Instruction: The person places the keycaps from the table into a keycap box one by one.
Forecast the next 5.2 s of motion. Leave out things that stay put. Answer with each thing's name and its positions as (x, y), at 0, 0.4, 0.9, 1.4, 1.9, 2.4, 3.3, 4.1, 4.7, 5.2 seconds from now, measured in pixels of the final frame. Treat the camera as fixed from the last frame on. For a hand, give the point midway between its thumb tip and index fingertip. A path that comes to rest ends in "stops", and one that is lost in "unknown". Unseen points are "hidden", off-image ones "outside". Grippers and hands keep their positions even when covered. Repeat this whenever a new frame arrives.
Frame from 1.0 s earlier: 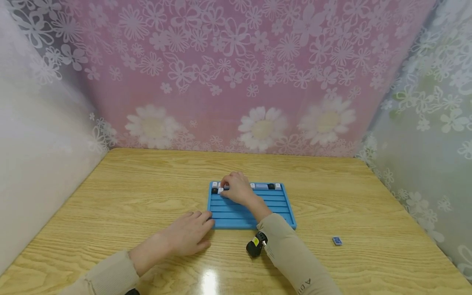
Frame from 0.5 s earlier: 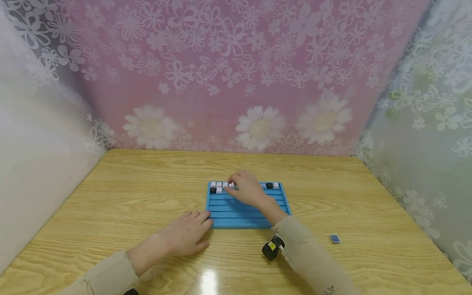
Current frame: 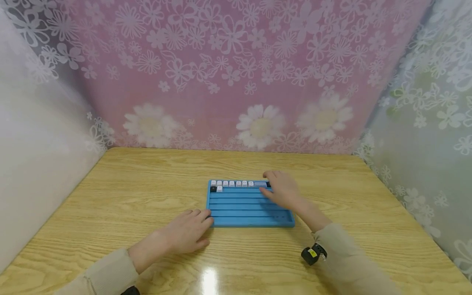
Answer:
small blue keycap: (336, 237) (336, 237) (336, 237) (337, 238) (337, 238) (336, 236) (307, 218) (289, 208) (276, 201) (267, 199)
right hand: (267, 183) (307, 189) (330, 215) (336, 239) (338, 241) (334, 238) (308, 218) (291, 209) (278, 202) (268, 200)

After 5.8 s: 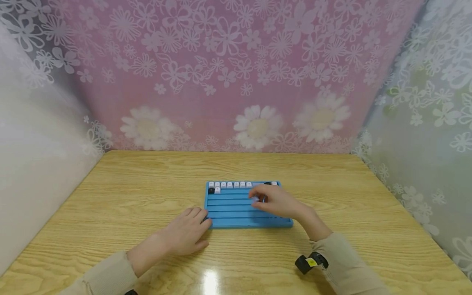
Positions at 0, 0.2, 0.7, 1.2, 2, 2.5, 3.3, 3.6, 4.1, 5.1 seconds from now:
small blue keycap: (255, 200) (253, 200) (243, 193) (241, 189) (229, 184) (225, 184) (226, 188) stops
right hand: (256, 202) (255, 202) (246, 196) (243, 190) (233, 184) (230, 184) (230, 188) stops

